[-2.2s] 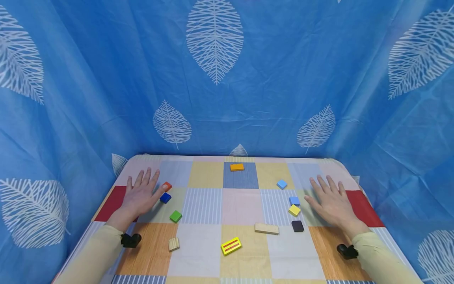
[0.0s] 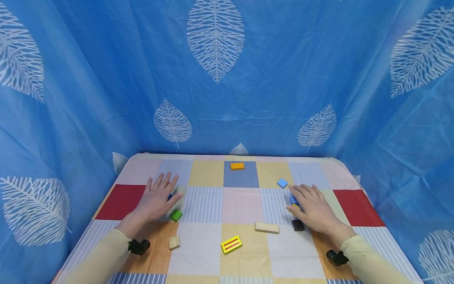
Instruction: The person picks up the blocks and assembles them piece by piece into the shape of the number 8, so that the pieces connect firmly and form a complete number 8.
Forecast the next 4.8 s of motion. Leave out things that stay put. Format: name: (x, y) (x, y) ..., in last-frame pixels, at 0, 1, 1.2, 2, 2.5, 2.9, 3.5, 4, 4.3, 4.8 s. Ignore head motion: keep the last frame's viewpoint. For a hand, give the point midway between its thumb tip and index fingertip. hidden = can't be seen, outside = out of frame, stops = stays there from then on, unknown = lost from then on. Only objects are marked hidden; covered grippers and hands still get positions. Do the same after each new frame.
right hand: (291, 199) (285, 202) (284, 203) (278, 211) (276, 222) (275, 229) (278, 232) stops

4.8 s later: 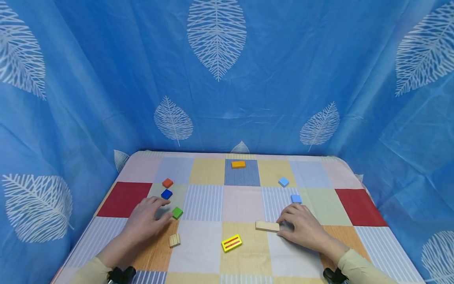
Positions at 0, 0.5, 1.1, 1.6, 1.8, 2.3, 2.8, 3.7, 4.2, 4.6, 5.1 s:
long natural wood block: (267, 226) (267, 226) (264, 221) (256, 208) (250, 204) (240, 207) stops
green square block: (177, 213) (177, 213) (177, 213) (177, 213) (177, 213) (177, 213) (177, 213) (176, 212) (177, 212) (185, 207) (210, 200)
left hand: (171, 211) (171, 213) (172, 216) (173, 216) (173, 217) (173, 217) (173, 219) (174, 219) (174, 219) (181, 212) (208, 202)
right hand: (279, 231) (279, 230) (276, 224) (267, 210) (261, 207) (250, 208) stops

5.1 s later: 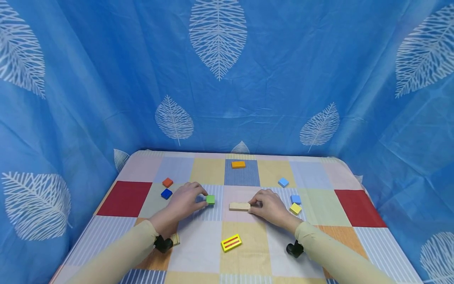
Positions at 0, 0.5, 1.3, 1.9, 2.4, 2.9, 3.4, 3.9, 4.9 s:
green square block: (210, 200) (221, 200) (225, 198) stops
left hand: (208, 202) (220, 200) (223, 199) (225, 199) (225, 199) (225, 200) (225, 200) (225, 200) (197, 191)

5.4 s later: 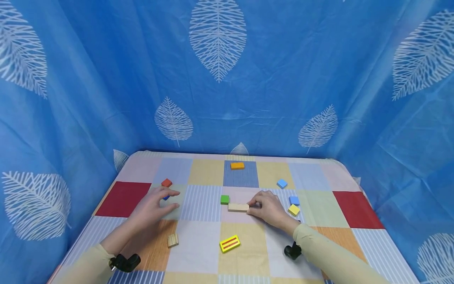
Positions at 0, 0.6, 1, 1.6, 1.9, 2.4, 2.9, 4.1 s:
small square natural wood block: (173, 240) (173, 240) (173, 240) (173, 240) (172, 240) (173, 240) (173, 239) (195, 208)
left hand: (179, 202) (173, 232) (172, 241) (170, 245) (170, 245) (171, 245) (171, 245) (192, 212)

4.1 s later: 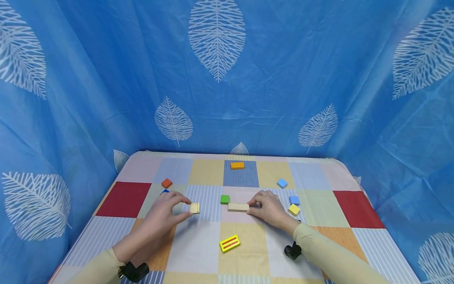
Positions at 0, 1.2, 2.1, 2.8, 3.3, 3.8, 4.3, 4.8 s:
small square natural wood block: (194, 208) (223, 209) (223, 213) stops
left hand: (192, 212) (221, 212) (222, 216) stops

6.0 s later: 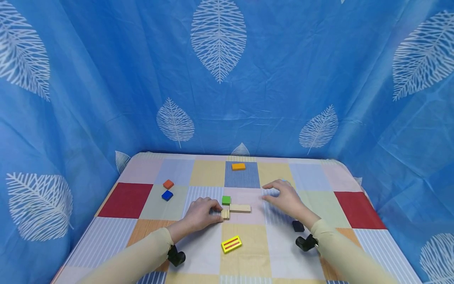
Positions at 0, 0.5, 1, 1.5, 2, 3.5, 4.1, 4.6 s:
light blue square block: (283, 184) (283, 184) (283, 184) (283, 184) (283, 184) (283, 184) (281, 184) (271, 185)
right hand: (265, 193) (283, 184) (290, 183) (289, 186) (289, 186) (289, 188) (287, 186) (278, 187)

